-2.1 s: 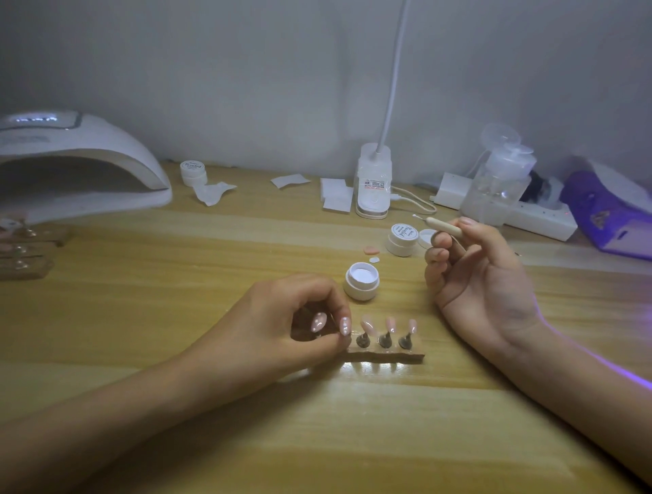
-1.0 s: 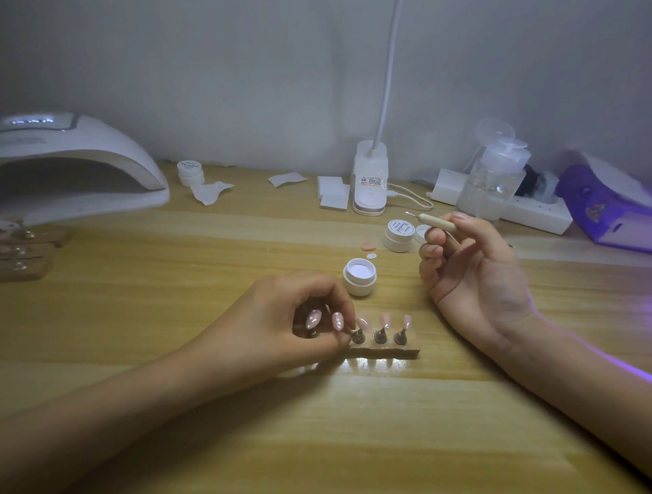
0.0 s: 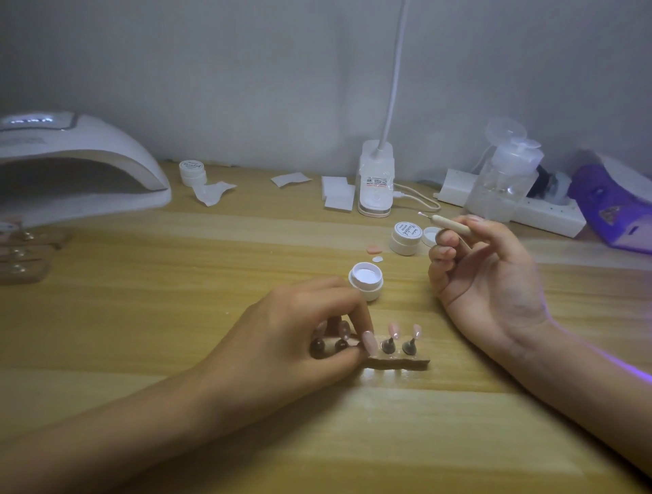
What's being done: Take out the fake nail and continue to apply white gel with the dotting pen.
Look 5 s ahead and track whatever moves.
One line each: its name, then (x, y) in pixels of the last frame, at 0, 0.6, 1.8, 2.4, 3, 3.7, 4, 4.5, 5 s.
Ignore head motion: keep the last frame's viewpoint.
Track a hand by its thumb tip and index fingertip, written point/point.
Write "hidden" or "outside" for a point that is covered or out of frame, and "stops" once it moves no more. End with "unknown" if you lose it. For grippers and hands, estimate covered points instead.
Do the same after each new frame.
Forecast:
cream dotting pen: (458, 228) (453, 238) (433, 245) (430, 241) (449, 233) (436, 248) (424, 257) stops
pink fake nail on metal peg: (369, 345) (338, 248) (341, 283) (347, 287) (348, 290) stops
left hand: (365, 349)/(372, 352) (349, 257)/(339, 256) (341, 292)/(346, 291) (343, 297)/(350, 291) (346, 300)/(348, 296) (344, 301)/(344, 298) (342, 304)/(346, 300) stops
right hand: (462, 219)/(457, 222) (430, 221)/(438, 242) (398, 236)/(414, 252) (397, 232)/(412, 249) (424, 216)/(429, 237) (407, 234)/(424, 255) (392, 247)/(411, 268) (390, 248)/(407, 267) (387, 246)/(405, 265)

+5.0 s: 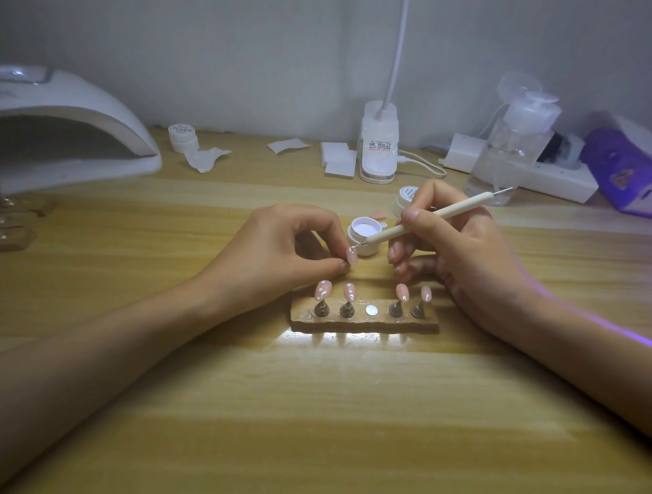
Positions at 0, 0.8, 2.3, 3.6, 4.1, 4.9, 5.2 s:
right hand: (396, 205)/(415, 225) (396, 208)/(413, 227) (397, 212)/(417, 230) (394, 213)/(413, 231) (398, 213)/(415, 230) (397, 220)/(414, 235) (395, 221)/(414, 237)

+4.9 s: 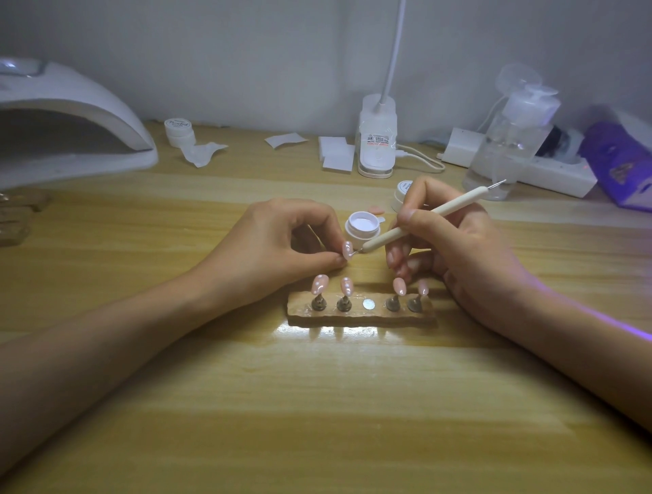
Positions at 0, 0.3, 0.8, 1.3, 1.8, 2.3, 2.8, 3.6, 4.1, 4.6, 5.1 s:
cream dotting pen: (428, 217) (427, 217) (427, 217) (427, 217) (435, 212) (436, 193) (450, 187) (459, 181) (437, 214) (430, 219) (429, 219)
right hand: (394, 214)/(411, 229) (393, 215)/(412, 230) (389, 214)/(411, 229) (395, 213)/(414, 229) (400, 206)/(420, 223) (401, 184)/(418, 202) (420, 173)/(430, 189) (434, 164)/(436, 185) (392, 211)/(424, 224) (390, 217)/(414, 230) (389, 216)/(412, 229)

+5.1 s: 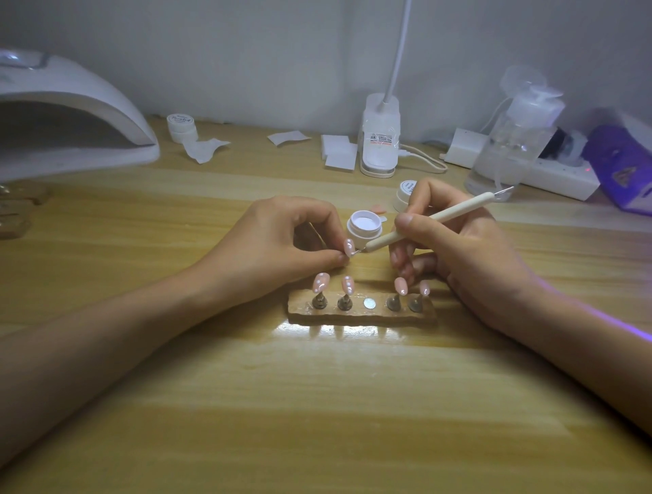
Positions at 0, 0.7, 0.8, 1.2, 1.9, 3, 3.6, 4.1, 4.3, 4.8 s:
cream dotting pen: (432, 219) (445, 214) (446, 214) (438, 216) (433, 217) (442, 214) (433, 216) (439, 213) (443, 211) (444, 208)
right hand: (391, 215)/(414, 229) (405, 204)/(427, 221) (406, 203)/(426, 220) (397, 207)/(419, 222) (394, 212)/(414, 226) (401, 202)/(421, 219) (395, 211)/(412, 224) (399, 203)/(419, 221) (405, 197)/(423, 216) (407, 195)/(423, 215)

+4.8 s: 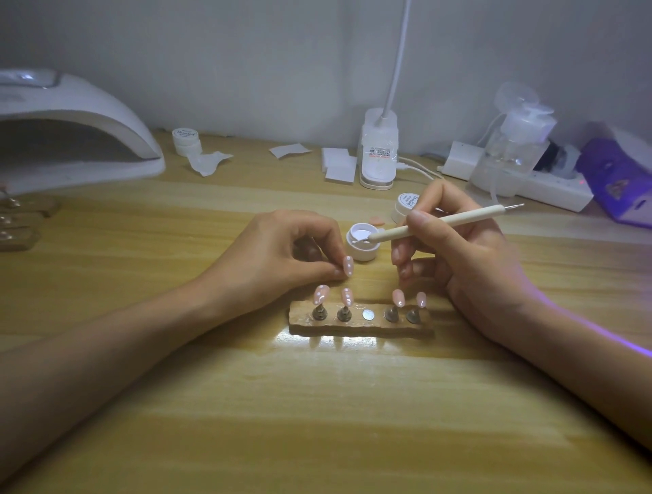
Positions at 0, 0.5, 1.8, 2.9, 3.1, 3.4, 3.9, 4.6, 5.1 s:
cream dotting pen: (439, 223) (431, 230) (441, 225) (457, 208) (458, 208) (457, 209) (458, 209) (465, 203) (434, 199)
pink fake nail on metal peg: (348, 267) (349, 264) (349, 265) (390, 305) (374, 306) (371, 302) (360, 305) stops
pink fake nail on metal peg: (396, 305) (396, 305) (396, 305) (396, 305) (396, 305) (396, 305) (396, 305) (386, 305) (391, 317)
wooden nail holder block: (361, 320) (361, 320) (361, 320) (361, 320) (361, 320) (361, 320) (374, 321) (388, 329) (396, 330)
left hand: (343, 275)/(345, 273) (345, 274)/(345, 271) (343, 274)/(345, 272) (401, 318)/(395, 310) (388, 317)/(381, 311) (376, 311)/(371, 309) (372, 333)/(375, 303) (386, 317)/(387, 306) (389, 317)/(386, 313)
right hand: (404, 211)/(419, 230) (392, 224)/(413, 239) (405, 213)/(419, 233) (438, 192)/(450, 213) (435, 193)/(451, 214) (433, 195)/(448, 215) (437, 195)/(450, 214) (441, 192)/(437, 194) (393, 204)/(411, 215)

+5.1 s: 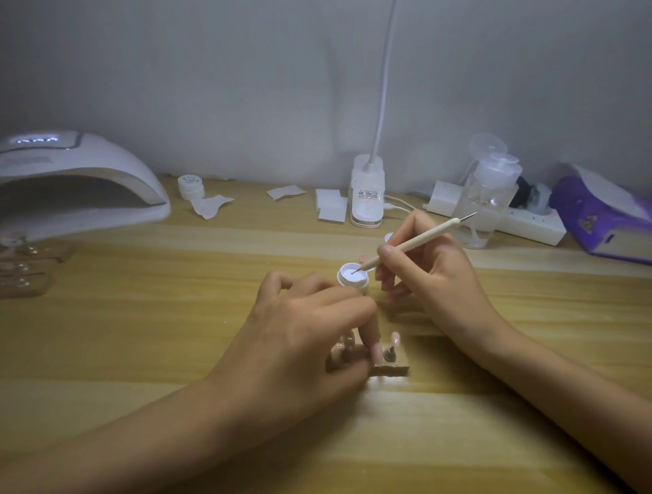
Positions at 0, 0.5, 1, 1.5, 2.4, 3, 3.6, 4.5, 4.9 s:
cream dotting pen: (414, 243) (404, 249) (433, 234) (427, 237) (412, 258) (403, 262) (403, 264) (409, 260) (405, 264)
pink fake nail on metal peg: (376, 354) (330, 274) (339, 298) stops
wooden nail holder block: (382, 367) (341, 359) stops
left hand: (374, 356)/(370, 352) (341, 283)/(332, 282) (339, 308)/(340, 304) (338, 309)/(340, 303) stops
right hand: (377, 247)/(394, 258) (371, 254)/(386, 264) (397, 229)/(411, 239) (394, 229)/(406, 243) (380, 254)/(393, 269) (368, 260)/(383, 273) (367, 262)/(381, 273) (374, 251)/(390, 267) (368, 262)/(386, 276)

